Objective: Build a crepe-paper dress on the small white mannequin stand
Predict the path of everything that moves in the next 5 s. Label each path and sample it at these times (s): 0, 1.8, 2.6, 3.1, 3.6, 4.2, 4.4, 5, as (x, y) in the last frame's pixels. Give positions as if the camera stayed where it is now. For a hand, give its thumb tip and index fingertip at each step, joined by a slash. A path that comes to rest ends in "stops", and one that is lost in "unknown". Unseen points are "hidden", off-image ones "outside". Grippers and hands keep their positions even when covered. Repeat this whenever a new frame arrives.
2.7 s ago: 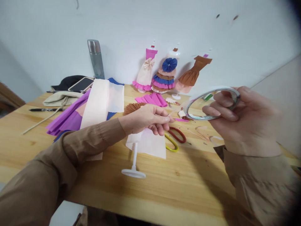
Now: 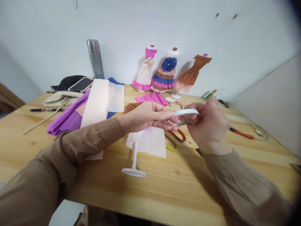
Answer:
white tape roll: (185, 117) (165, 97) (160, 94) (163, 94) (170, 95) (174, 93) stops
red and yellow handled scissors: (171, 137) (167, 131) (183, 128) (213, 120) (197, 117) (201, 111) (201, 110) (199, 109)
left hand: (178, 114)/(174, 121) (164, 95)/(157, 101) (159, 92)/(154, 98) (162, 95)/(157, 102) (165, 103)/(160, 108) (169, 109)/(157, 111) (167, 108)/(157, 111) (166, 109)/(156, 111)
right hand: (215, 93)/(195, 118) (174, 137)/(169, 129) (179, 132)/(176, 128) (220, 120)/(194, 123) (206, 110)/(177, 121) (221, 101)/(183, 115) (220, 99)/(185, 115) (219, 97)/(183, 113)

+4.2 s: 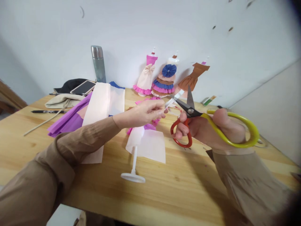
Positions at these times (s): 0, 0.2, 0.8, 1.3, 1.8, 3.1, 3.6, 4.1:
white tape roll: (174, 99) (173, 99) (173, 99) (172, 99) (170, 100) (166, 90) (166, 96) (167, 105)
red and yellow handled scissors: (200, 118) (200, 117) (198, 116) (198, 115) (198, 115) (179, 140) stops
left hand: (169, 114)/(157, 116) (167, 114)/(157, 117) (166, 114)/(156, 116) (165, 114)/(156, 117) (163, 113)/(157, 117) (161, 100)/(155, 105) (161, 106)/(156, 110) (161, 109)/(154, 115)
right hand: (219, 109)/(183, 121) (217, 108)/(184, 121) (217, 105)/(182, 118) (218, 104)/(187, 119) (214, 104)/(187, 119) (173, 141)/(179, 140) unknown

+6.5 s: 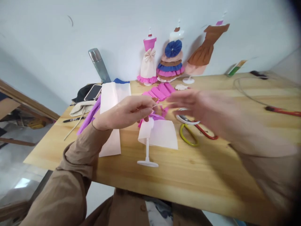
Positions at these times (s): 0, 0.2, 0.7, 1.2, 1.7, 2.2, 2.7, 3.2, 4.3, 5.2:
short white tape strip: (156, 105) (151, 106) (152, 117) (152, 131) (150, 123) (151, 122) (152, 123) (152, 123) (151, 122) hidden
left hand: (156, 111)/(144, 117) (149, 112)/(141, 119) (144, 123)/(137, 130) (148, 138)/(143, 143) (149, 129)/(144, 131) (150, 128)/(146, 129) (148, 127)/(145, 129) (146, 127)/(144, 128) (146, 128)/(145, 132) (139, 132)/(137, 135)

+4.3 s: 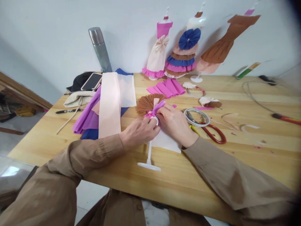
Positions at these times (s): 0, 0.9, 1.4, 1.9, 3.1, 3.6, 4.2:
left hand: (152, 126)/(149, 130) (144, 131)/(141, 134) (147, 137)/(143, 140) (145, 124)/(150, 126) stops

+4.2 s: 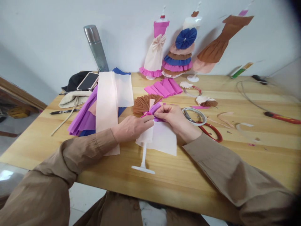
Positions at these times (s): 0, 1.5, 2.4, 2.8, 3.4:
right hand: (153, 114)/(156, 115) (158, 112)/(158, 106) (160, 110)/(165, 112) (157, 114)/(157, 114) (163, 114)/(166, 115)

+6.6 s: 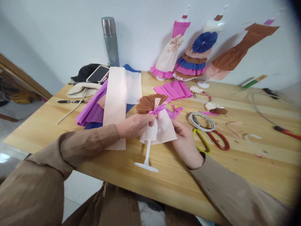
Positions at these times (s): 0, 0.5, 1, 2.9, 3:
pale pink crepe-paper skirt piece: (164, 128) (163, 128) (160, 128) (158, 129) (160, 128)
left hand: (148, 124)/(150, 128) (146, 124)/(148, 127) (145, 124)/(147, 126) (145, 128)/(150, 132) (144, 129)/(150, 132)
right hand: (163, 129)/(160, 125) (163, 130)/(155, 125) (163, 128)/(154, 126) (158, 123)/(164, 129) (160, 123)/(163, 127)

